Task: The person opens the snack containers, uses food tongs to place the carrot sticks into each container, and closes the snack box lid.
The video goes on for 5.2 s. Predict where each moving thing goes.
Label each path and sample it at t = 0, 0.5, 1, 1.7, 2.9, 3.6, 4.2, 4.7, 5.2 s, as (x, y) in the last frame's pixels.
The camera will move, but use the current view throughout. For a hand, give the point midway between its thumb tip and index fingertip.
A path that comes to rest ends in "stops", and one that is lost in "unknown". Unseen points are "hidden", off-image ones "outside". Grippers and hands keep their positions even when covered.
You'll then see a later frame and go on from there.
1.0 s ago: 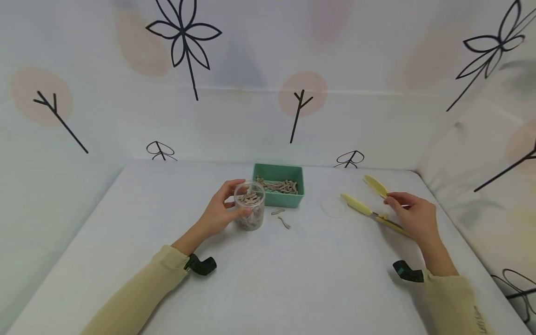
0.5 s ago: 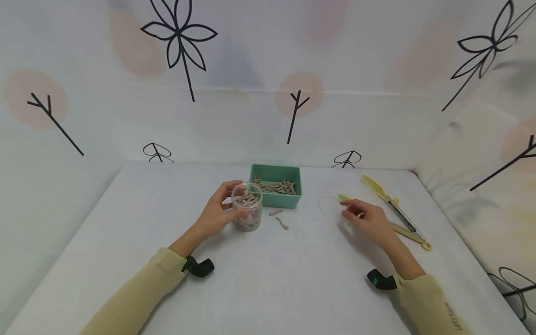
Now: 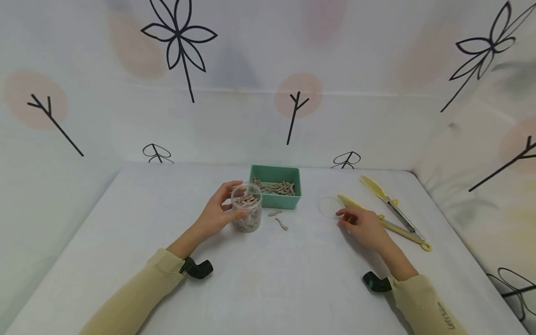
clear plastic jar of snack sticks: (246, 207) (246, 208) (246, 208) (247, 208) (253, 214) (258, 226) stops
clear round plastic lid: (331, 207) (329, 205) (320, 205) (316, 210) (299, 208) (278, 224) stops
left hand: (252, 197) (252, 198) (251, 197) (252, 198) (265, 213) (277, 227) stops
right hand: (346, 220) (340, 211) (327, 204) (320, 207) (303, 205) (284, 223) (281, 223) (282, 217) (283, 228)

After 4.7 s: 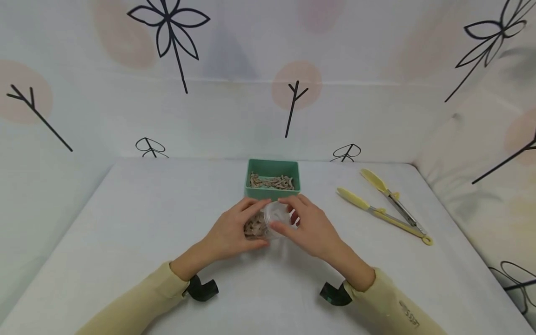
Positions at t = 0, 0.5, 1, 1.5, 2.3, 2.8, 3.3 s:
right hand: (282, 213) (282, 225) (277, 216) (282, 224) (281, 217) (284, 225) (281, 217)

